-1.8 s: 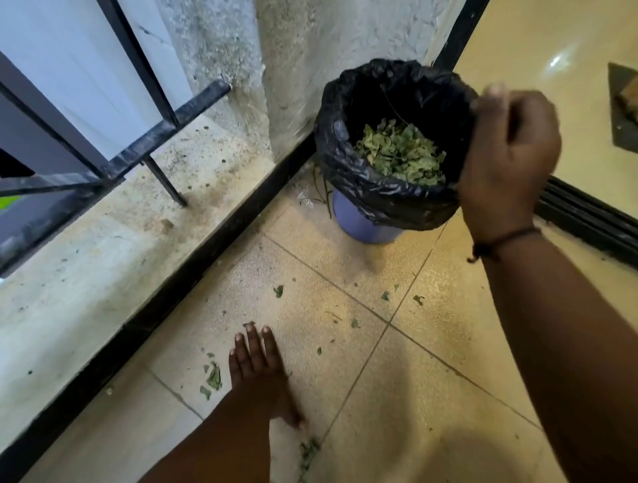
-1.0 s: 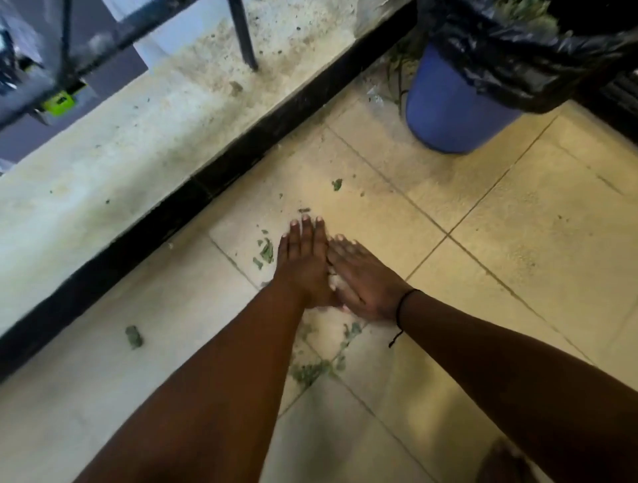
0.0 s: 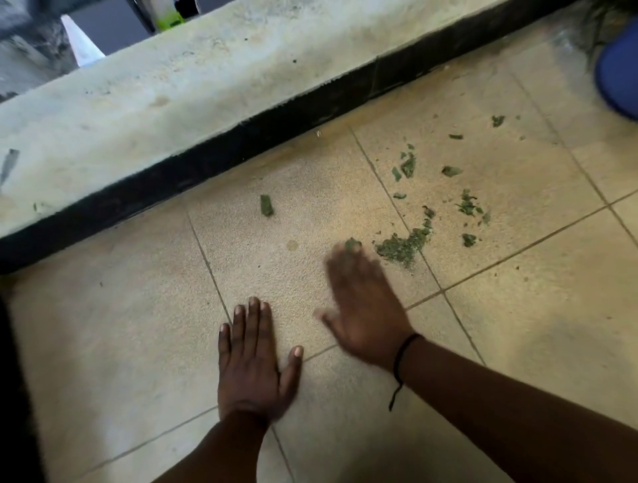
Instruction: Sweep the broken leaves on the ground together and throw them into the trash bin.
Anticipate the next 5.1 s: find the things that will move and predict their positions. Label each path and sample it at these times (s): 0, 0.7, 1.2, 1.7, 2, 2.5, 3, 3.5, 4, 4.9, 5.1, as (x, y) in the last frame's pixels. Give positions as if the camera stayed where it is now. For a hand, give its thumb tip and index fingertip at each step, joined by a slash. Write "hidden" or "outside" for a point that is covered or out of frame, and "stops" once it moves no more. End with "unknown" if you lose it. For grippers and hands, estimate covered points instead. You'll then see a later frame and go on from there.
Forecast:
broken green leaves: (399, 247) (414, 236) (420, 249) (467, 207) (458, 218) (491, 173) (481, 133) (432, 173) (458, 184) (476, 168) (473, 157)
left hand: (293, 347)/(261, 305) (293, 343)/(260, 306) (297, 342)/(258, 309) (292, 336)/(244, 323) (402, 204)/(377, 166) (398, 209)/(372, 174) (397, 210)/(370, 177) (397, 210)/(369, 179) (394, 213)/(367, 177) (396, 211)/(371, 174) (398, 210)/(371, 175)
right hand: (318, 305)/(333, 251) (233, 243)/(245, 193) (407, 197)/(460, 176) (408, 227)/(439, 191) (410, 251)/(424, 214) (473, 187)/(535, 172) (467, 120)/(509, 89) (446, 156)/(434, 137) (401, 163)/(427, 136) (483, 132)/(490, 143) (477, 121)/(485, 139)

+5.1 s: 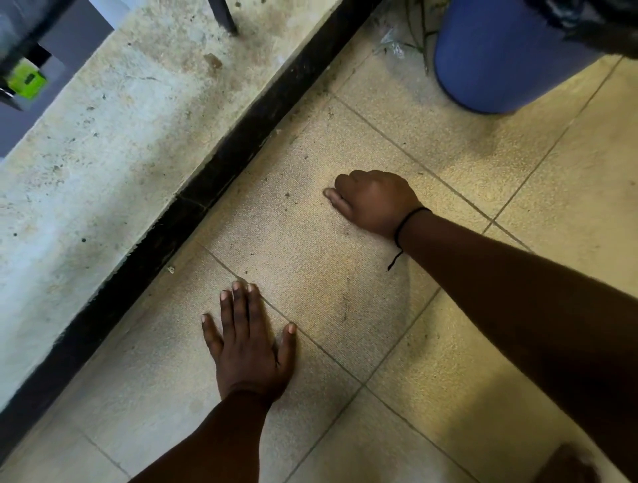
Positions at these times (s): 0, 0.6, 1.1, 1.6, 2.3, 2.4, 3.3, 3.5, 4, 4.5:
broken green leaves: (354, 199) (424, 216) (379, 214) (379, 214) (366, 197) (366, 185) (377, 176) (375, 188) (375, 208) (372, 232)
left hand: (288, 321)/(249, 285) (286, 320)/(249, 286) (291, 312)/(254, 298) (288, 320)/(252, 291) (287, 322)/(250, 287) (287, 322)/(251, 287) (276, 328)/(247, 287) stops
right hand: (331, 187)/(350, 194) (402, 170)/(427, 193) outside unknown

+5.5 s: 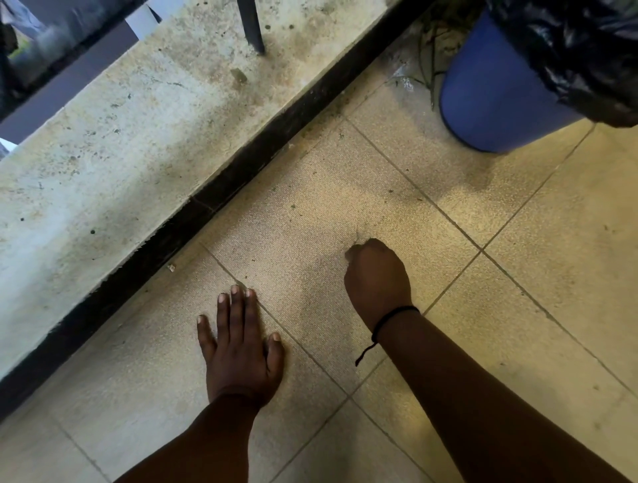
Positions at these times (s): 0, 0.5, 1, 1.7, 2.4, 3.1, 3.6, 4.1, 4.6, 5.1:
broken green leaves: (356, 251) (497, 157) (361, 257) (361, 257) (368, 243) (364, 241) (356, 237) (363, 247) (360, 246) (355, 253)
left hand: (271, 334)/(246, 292) (268, 334)/(242, 293) (281, 324)/(252, 293) (271, 334)/(246, 291) stops
right hand: (363, 257)/(352, 257) (459, 188)/(453, 165) outside (343, 288)/(423, 246) (389, 270)/(389, 235) (338, 268)/(383, 230) (365, 247)/(356, 231) (379, 256)/(368, 227) (372, 297)/(362, 287) (364, 255)/(352, 254)

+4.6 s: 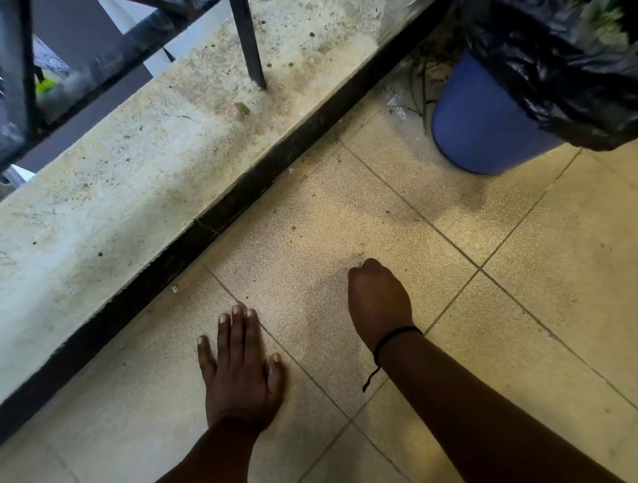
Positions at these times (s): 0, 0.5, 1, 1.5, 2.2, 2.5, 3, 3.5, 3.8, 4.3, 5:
broken green leaves: (359, 266) (355, 273) (360, 276) (360, 276) (357, 275) (356, 276) (356, 276) (357, 271) (356, 270) (352, 274) (583, 31)
right hand: (372, 317)/(361, 307) (363, 275)/(351, 274) outside/(618, 17) outside (330, 299)/(366, 257) (344, 312)/(378, 269) (349, 281)/(408, 241) (357, 275)/(367, 249) (355, 274)/(360, 256) (361, 270)/(357, 273) outside

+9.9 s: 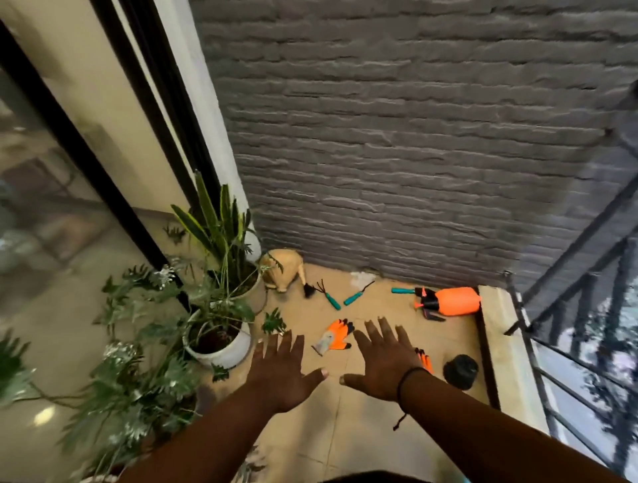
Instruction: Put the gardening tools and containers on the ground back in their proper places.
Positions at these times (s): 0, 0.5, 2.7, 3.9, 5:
beige watering can: (283, 269) (283, 269) (284, 259) (293, 261) (379, 196)
left hand: (334, 367)/(302, 327) (284, 268)/(270, 250) (287, 266)/(280, 275) (280, 286)/(277, 281) (352, 199)/(350, 204)
right hand: (340, 375)/(355, 324) (305, 275)/(322, 249) (298, 279)/(305, 279) (303, 270)/(307, 275) (442, 219)/(423, 235)

